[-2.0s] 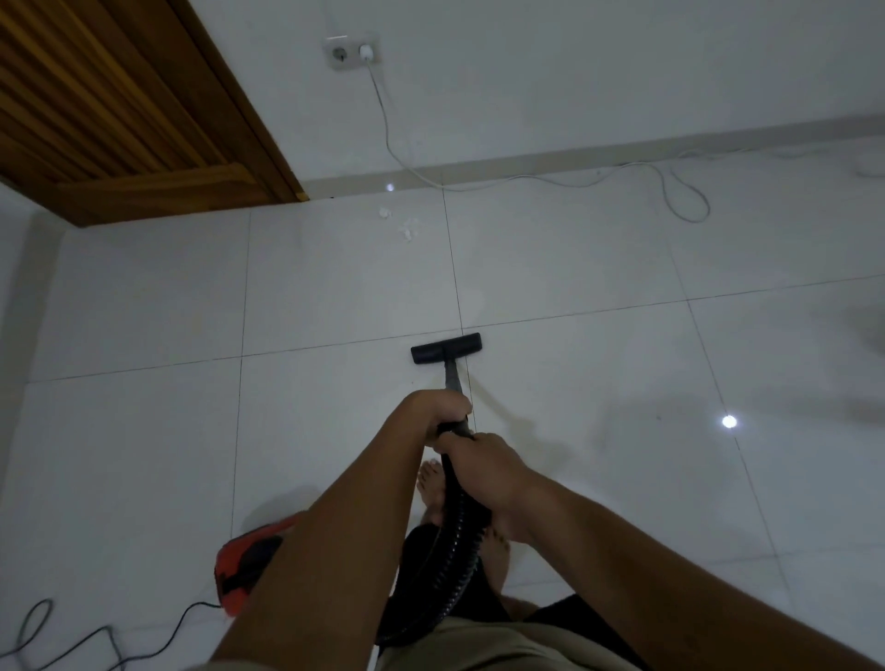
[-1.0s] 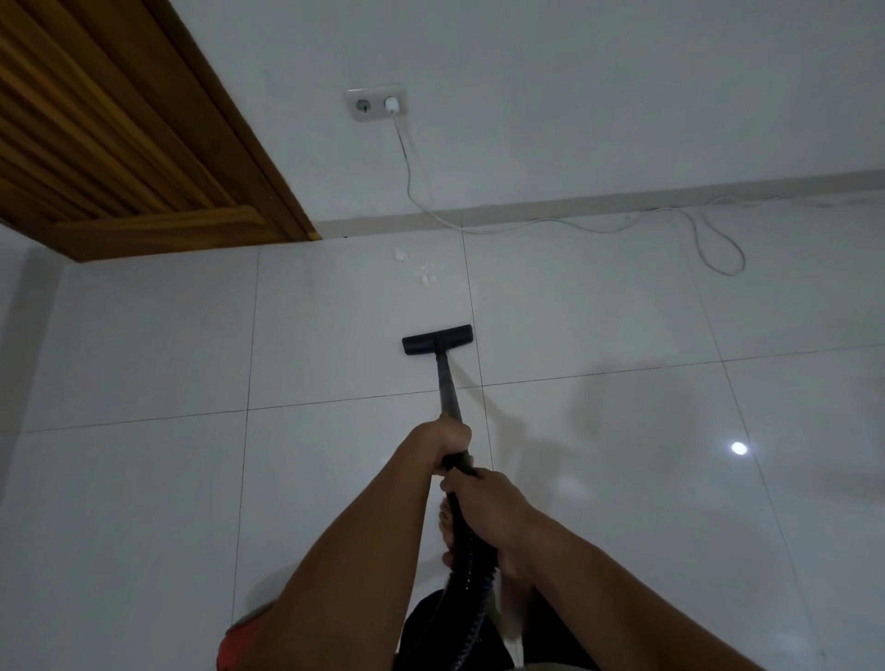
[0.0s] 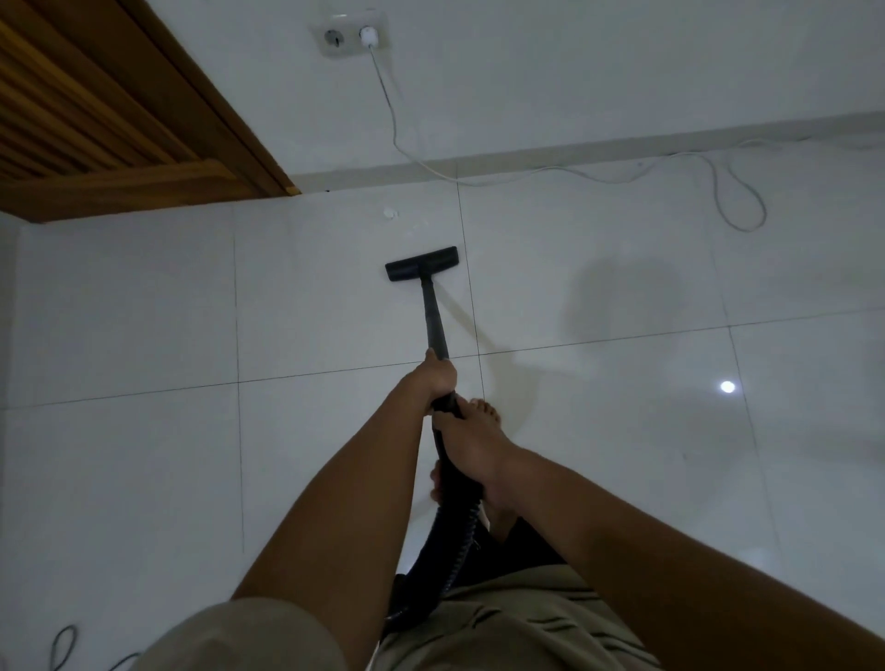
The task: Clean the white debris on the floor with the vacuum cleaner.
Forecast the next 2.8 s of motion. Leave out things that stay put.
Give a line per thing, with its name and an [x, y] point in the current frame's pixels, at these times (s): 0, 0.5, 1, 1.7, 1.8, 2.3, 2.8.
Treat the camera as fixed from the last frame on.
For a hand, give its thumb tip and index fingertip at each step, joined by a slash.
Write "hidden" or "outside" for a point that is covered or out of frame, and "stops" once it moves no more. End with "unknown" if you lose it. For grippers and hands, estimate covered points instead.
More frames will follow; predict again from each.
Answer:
black vacuum wand with hose and floor nozzle: [438, 346] [436, 336] [431, 299] [407, 248] [403, 231] [400, 181] [416, 192]
left hand: [443, 365]/[426, 349] [446, 365]/[430, 348] [445, 336]/[426, 315] [418, 278]/[403, 265] [414, 261]/[400, 248] [415, 214]/[402, 199] [429, 229]/[418, 214]
right hand: [444, 414]/[435, 398] [456, 404]/[442, 399] [454, 361]/[445, 359] [421, 296]/[420, 295] [409, 278]/[400, 281] [412, 206]/[403, 223] [420, 220]/[406, 234]

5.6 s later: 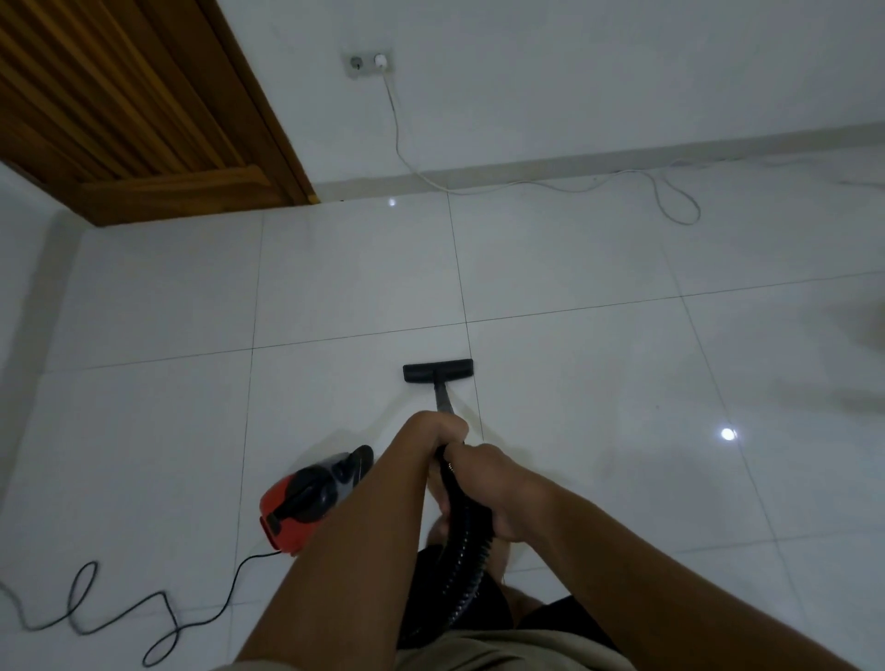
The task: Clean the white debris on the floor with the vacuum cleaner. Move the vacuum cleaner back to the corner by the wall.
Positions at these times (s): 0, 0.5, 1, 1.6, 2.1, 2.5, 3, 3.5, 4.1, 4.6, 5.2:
black vacuum wand with hose and floor nozzle: [445, 407] [444, 404] [441, 346] [359, 324] [233, 362] [193, 386] [261, 363] [284, 366] [295, 418] [315, 417] [297, 427]
right hand: [455, 463]/[440, 467] [451, 459]/[436, 466] [446, 356]/[438, 368] [327, 269]/[303, 274] [116, 301]/[155, 299] [68, 305]/[112, 311] [260, 454]/[325, 391] [285, 404]/[303, 391] [296, 452]/[310, 429] [295, 444]/[304, 431] [273, 443]/[287, 429]

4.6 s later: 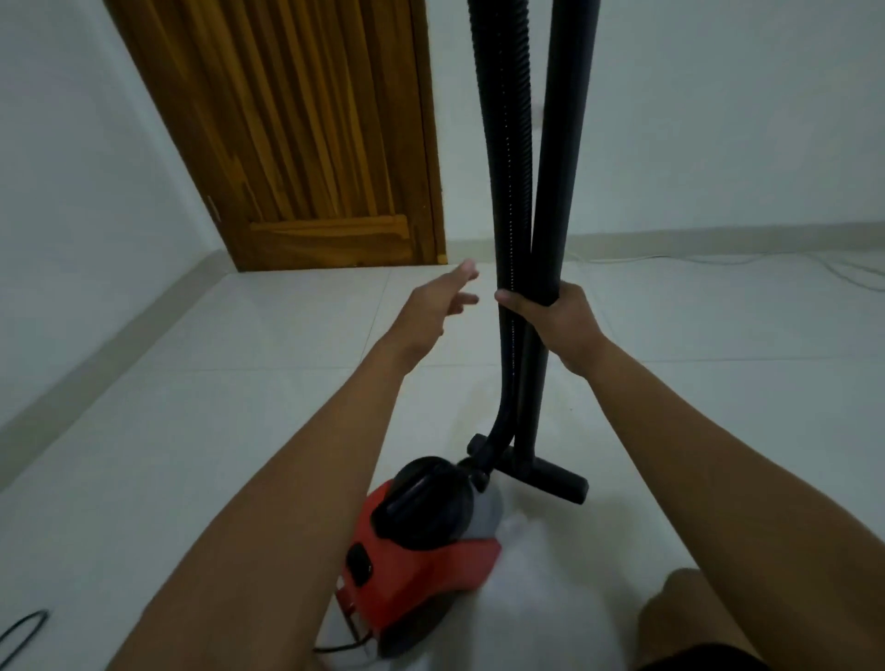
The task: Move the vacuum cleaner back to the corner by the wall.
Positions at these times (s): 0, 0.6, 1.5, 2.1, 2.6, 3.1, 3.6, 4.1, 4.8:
black vacuum wand with hose and floor nozzle: [550, 235] [506, 269] [518, 255] [504, 278] [506, 256] outside outside outside outside
left hand: [471, 266]/[479, 272] [357, 574]/[364, 497] [409, 458]/[405, 476] [449, 468]/[435, 506] [452, 459]/[433, 486] [272, 110]/[214, 129] outside outside [55, 36]/[44, 43]
right hand: [499, 294]/[509, 290] [461, 296]/[479, 290] [467, 298]/[486, 290] [461, 297]/[476, 290] [461, 274]/[477, 269] outside outside outside outside

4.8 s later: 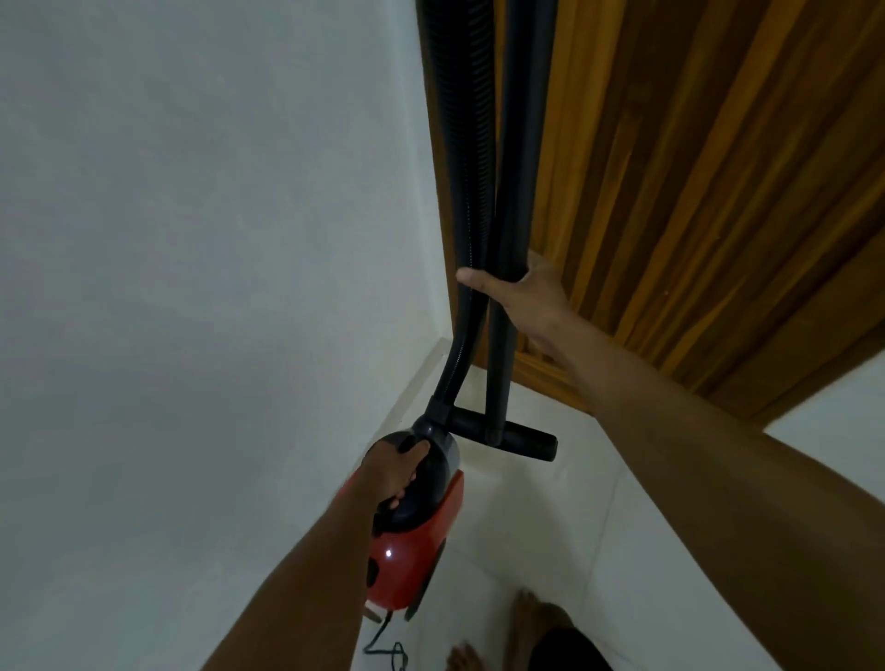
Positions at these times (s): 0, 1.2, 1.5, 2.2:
red and black vacuum cleaner canister: [412, 523] [412, 523] [412, 523] [433, 391]
black vacuum wand with hose and floor nozzle: [512, 228] [463, 280] [463, 286] [459, 290]
left hand: [425, 444]/[417, 470] [433, 363]/[427, 374] [436, 364]/[430, 375] [436, 370]/[434, 378]
right hand: [458, 274]/[480, 249] [442, 289]/[454, 286] [442, 300]/[454, 297] [451, 310]/[458, 308]

